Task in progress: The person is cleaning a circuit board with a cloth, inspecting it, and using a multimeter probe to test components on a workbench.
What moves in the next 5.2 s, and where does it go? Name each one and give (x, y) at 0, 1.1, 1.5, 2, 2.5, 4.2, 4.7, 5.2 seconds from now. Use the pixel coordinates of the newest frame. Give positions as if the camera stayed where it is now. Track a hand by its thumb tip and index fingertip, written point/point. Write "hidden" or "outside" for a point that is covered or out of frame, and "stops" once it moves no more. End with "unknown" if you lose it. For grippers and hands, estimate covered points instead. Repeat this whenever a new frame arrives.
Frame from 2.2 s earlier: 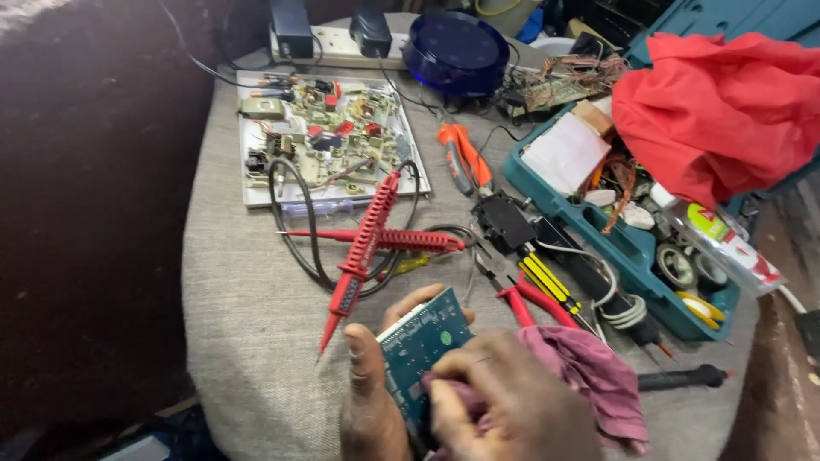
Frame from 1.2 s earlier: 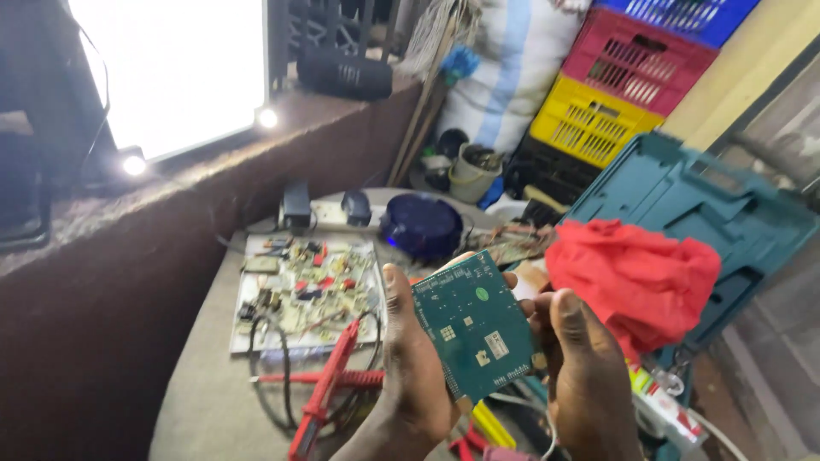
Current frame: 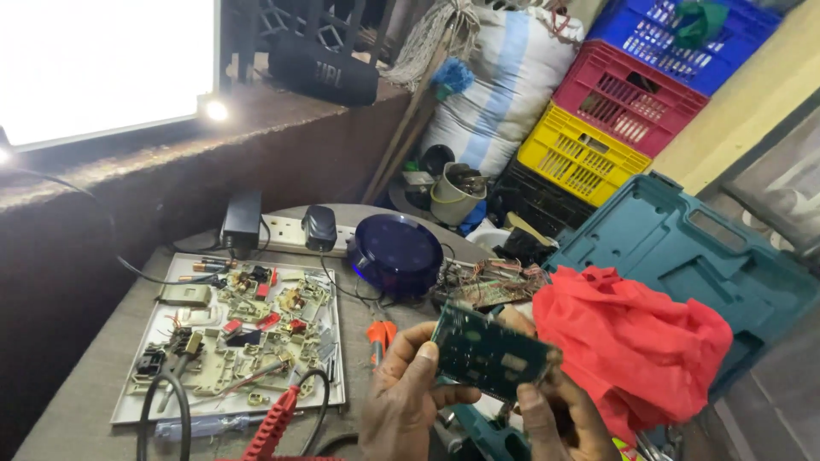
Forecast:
green circuit board: (493, 355) (505, 386) (509, 388) (493, 388) (485, 390) (501, 398) (501, 395) (499, 402)
left hand: (433, 346)/(446, 333) (453, 370)/(457, 333) (456, 372)/(462, 338) (463, 371)/(459, 342) (458, 366)/(455, 356) (480, 389)/(469, 355) (446, 371)/(468, 372) (462, 381)/(470, 389)
right hand: (526, 388)/(541, 376) (570, 411)/(565, 381) (571, 411)/(568, 386) (557, 410)/(560, 398) (548, 412)/(552, 401) unknown

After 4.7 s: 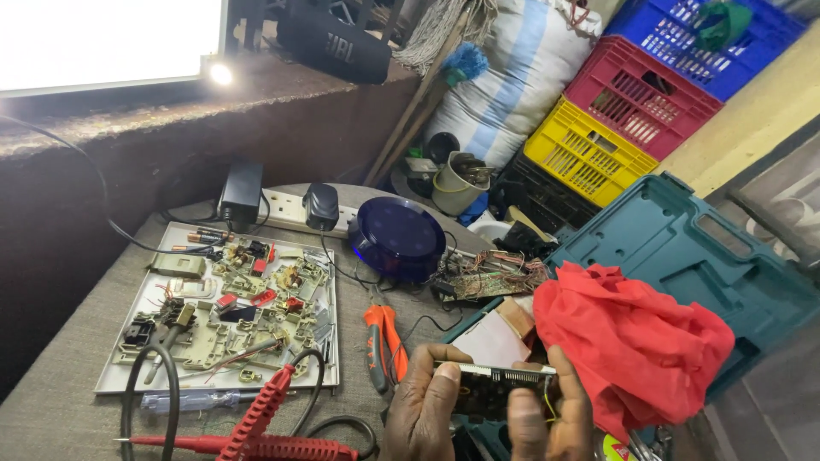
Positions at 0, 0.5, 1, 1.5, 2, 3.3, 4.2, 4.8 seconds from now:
green circuit board: (502, 392) (501, 399) (502, 403) (492, 389) (489, 402) (488, 408) (493, 399) (485, 386)
left hand: (448, 364)/(469, 366) (464, 375)/(471, 384) (472, 383)/(474, 383) (456, 348)/(463, 347) (440, 343)/(463, 349) (443, 349)/(461, 357) (469, 359)/(466, 355) (486, 380)/(476, 352)
right hand: (533, 396)/(557, 356) (498, 393)/(551, 361) (501, 393)/(553, 372) (521, 390)/(552, 357) (528, 387)/(539, 368) (538, 389)/(546, 375) (528, 405)/(531, 376) (502, 401)/(504, 377)

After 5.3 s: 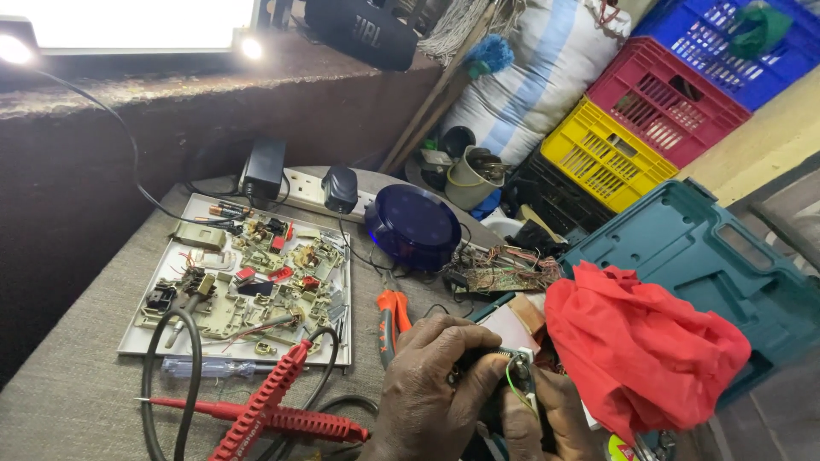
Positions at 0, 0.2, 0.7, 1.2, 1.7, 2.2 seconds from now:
green circuit board: (502, 378) (518, 390) (531, 409) (533, 402) (533, 411) (433, 311)
left hand: (504, 355)/(497, 343) (493, 346)/(491, 342) (495, 369)/(507, 358) (488, 360)/(497, 352) (503, 360)/(548, 359) (369, 258)/(459, 250)
right hand: (515, 396)/(514, 366) (507, 395)/(518, 365) (576, 392)/(561, 382) (587, 386)/(587, 383) (587, 387)/(573, 373) (537, 386)/(525, 383)

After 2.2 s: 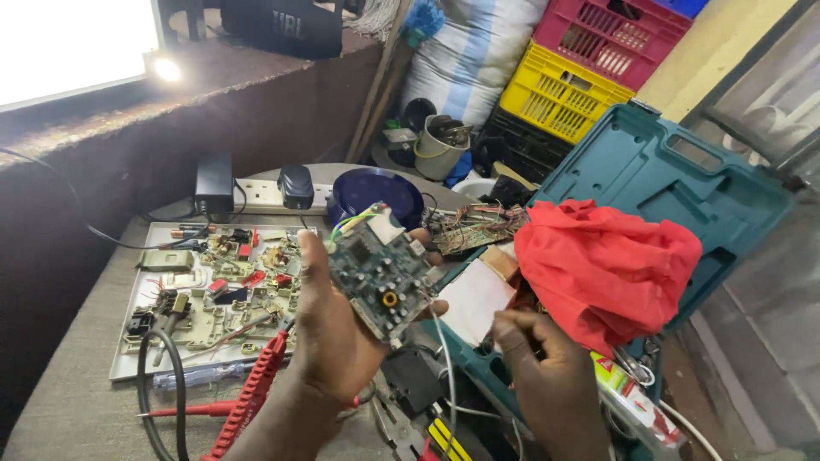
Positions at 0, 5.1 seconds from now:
green circuit board: (379, 273) outside
left hand: (304, 238)/(396, 214) outside/(307, 409)

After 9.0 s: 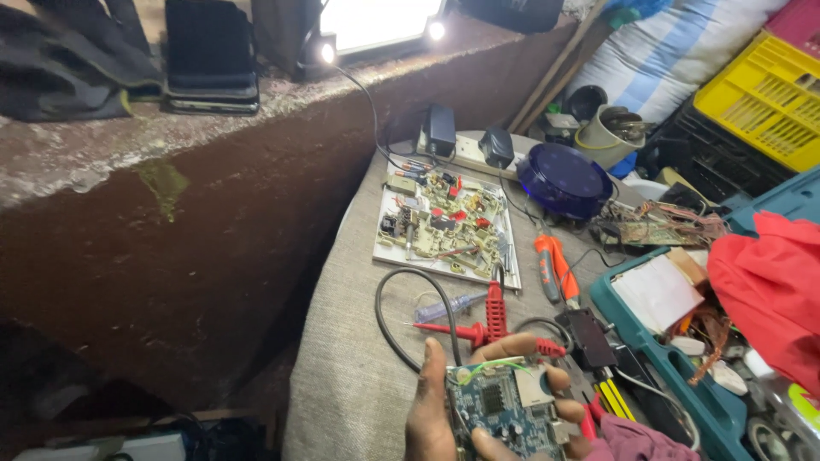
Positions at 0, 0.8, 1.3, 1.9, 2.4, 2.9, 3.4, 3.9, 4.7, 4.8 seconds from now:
green circuit board: (505, 412) (487, 406) (468, 444) outside outside outside outside outside outside outside
left hand: (435, 343)/(532, 340) (424, 359)/(476, 315) (405, 439)/(426, 365) outside/(385, 441) outside outside outside outside outside outside

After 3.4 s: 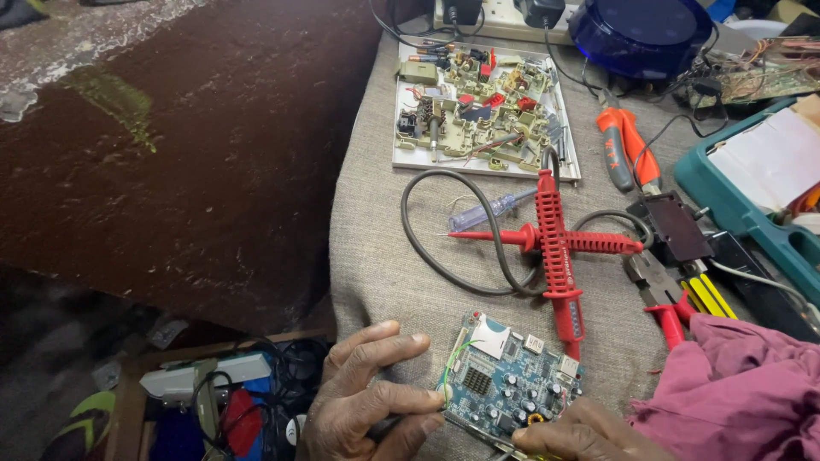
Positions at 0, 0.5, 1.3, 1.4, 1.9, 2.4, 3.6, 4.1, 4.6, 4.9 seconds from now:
small yellow-handled screwdriver: (520, 449) (517, 447) (506, 442) (506, 442) (498, 443) (495, 439) (490, 436) (487, 436) (488, 438) (530, 445)
right hand: outside/(522, 439) (526, 435)/(537, 444) (526, 457)/(520, 428) (517, 442)/(535, 435) (512, 451)/(499, 420) (505, 449)/(494, 421) (497, 443)/(488, 414) (494, 445)/(483, 417) (495, 439)/(484, 417) outside/(539, 440)

